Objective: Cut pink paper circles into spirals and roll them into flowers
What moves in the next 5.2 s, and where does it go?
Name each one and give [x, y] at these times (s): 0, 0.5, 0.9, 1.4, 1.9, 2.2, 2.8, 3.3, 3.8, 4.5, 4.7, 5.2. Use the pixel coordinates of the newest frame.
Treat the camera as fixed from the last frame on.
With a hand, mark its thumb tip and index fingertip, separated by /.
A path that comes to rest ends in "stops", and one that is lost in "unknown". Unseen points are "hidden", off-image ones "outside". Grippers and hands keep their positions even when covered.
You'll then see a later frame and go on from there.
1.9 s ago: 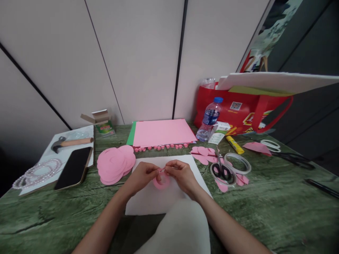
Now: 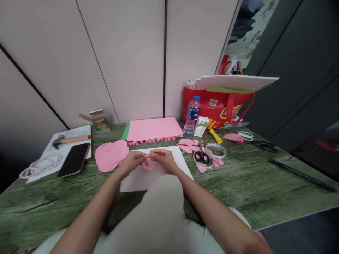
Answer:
pink paper spiral: [149, 163] [148, 163] [148, 163] [149, 161] [150, 162] [149, 160] stops
left hand: [149, 157]/[149, 164] [148, 157]/[149, 162] [148, 158]/[151, 160] [148, 157]/[150, 162] [150, 159]/[151, 163] [148, 156]/[148, 162] [150, 156]/[150, 162] [149, 155]/[150, 161] [148, 154]/[148, 158] [148, 156]/[149, 152] [148, 157]/[149, 152] [149, 160]/[151, 155]

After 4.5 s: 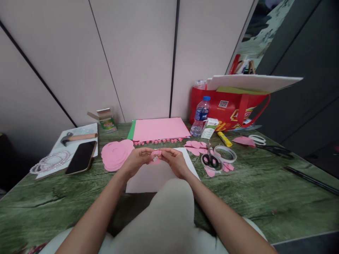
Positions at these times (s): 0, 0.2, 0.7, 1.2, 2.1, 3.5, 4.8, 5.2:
left hand: [156, 157]/[157, 153] [156, 158]/[157, 153] [157, 161]/[159, 156] [158, 160]/[158, 158] [158, 160]/[158, 158] [157, 159]/[158, 156] [158, 162]/[160, 158] [160, 162]/[160, 160]
right hand: [164, 152]/[162, 151] [163, 153]/[161, 151] [162, 155]/[161, 153] [162, 155]/[161, 151] [164, 152]/[161, 150] [162, 155]/[161, 152] [161, 156]/[159, 151] [160, 159]/[160, 155]

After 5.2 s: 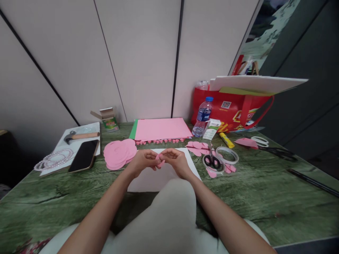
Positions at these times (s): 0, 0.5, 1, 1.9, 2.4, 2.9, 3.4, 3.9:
left hand: [162, 162]/[161, 160] [162, 158]/[163, 161] [156, 151]/[157, 152] [157, 151]/[159, 152] [159, 153]/[159, 153] [161, 160]/[162, 159] [160, 161]/[159, 161] [159, 164]/[159, 167]
right hand: [162, 158]/[162, 154] [160, 161]/[163, 158] [162, 157]/[162, 156] [158, 161]/[158, 162] [162, 157]/[163, 159] [161, 158]/[161, 158] [161, 160]/[159, 159] [162, 164]/[159, 160]

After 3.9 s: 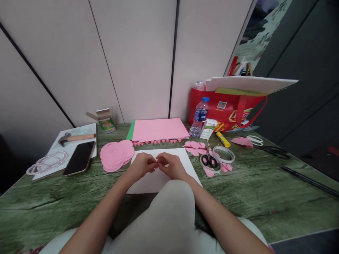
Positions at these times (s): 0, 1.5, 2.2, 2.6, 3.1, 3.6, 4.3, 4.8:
pink paper spiral: [157, 163] [159, 159] [160, 158] [159, 158] [160, 158] [160, 158] [159, 156] [155, 151]
left hand: [156, 165]/[157, 168] [159, 159]/[160, 159] [160, 159]/[160, 153] [160, 157]/[160, 153] [163, 157]/[162, 156] [161, 157]/[163, 154] [159, 157]/[161, 155] [156, 152]/[158, 149]
right hand: [160, 164]/[156, 160] [160, 159]/[159, 159] [161, 155]/[162, 157] [160, 157]/[160, 158] [161, 157]/[161, 158] [161, 157]/[160, 158] [160, 157]/[159, 158] [207, 166]/[207, 159]

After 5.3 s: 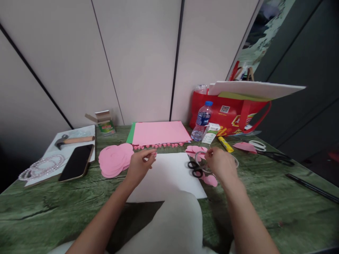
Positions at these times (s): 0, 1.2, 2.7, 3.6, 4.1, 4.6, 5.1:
pink paper spiral: [155, 152] [150, 150] [138, 148] [145, 149] [144, 149] [153, 163] [160, 159]
thin white tape roll: [204, 162] [159, 155] [147, 151] [155, 154] [154, 154] [155, 167] [154, 172]
small black-handled scissors: [197, 169] hidden [170, 155] [172, 167] [176, 163] [179, 167] [181, 170]
left hand: [157, 155]/[158, 151] [153, 153]/[154, 147] [140, 147]/[140, 144] [147, 150]/[146, 145] [146, 150]/[146, 145] [155, 165]/[159, 163] [162, 159]/[163, 155]
right hand: [207, 155]/[208, 155] [167, 160]/[166, 152] [170, 164]/[171, 146] [166, 169]/[165, 158] [173, 165]/[173, 158] unknown

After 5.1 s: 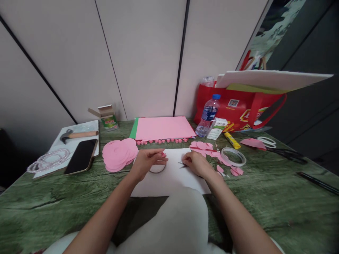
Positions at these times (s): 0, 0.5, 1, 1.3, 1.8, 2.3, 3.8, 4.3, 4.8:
pink paper spiral: [163, 154] [164, 154] [165, 155] [168, 161] [169, 164] [169, 165] [169, 157] [169, 162] [169, 164]
left hand: [165, 154]/[166, 151] [165, 154]/[166, 149] [167, 157]/[167, 152] [170, 160]/[172, 157] [170, 164]/[175, 161] [172, 166]/[175, 163] [167, 157]/[170, 154] [166, 162]/[173, 163] [166, 163]/[172, 165]
right hand: [185, 161]/[184, 164] [184, 162]/[184, 166] [180, 158]/[182, 164] [172, 160]/[173, 166] [171, 164]/[174, 170] [170, 166]/[172, 169] [171, 157]/[172, 155] [170, 160]/[169, 163] [171, 162]/[169, 165]

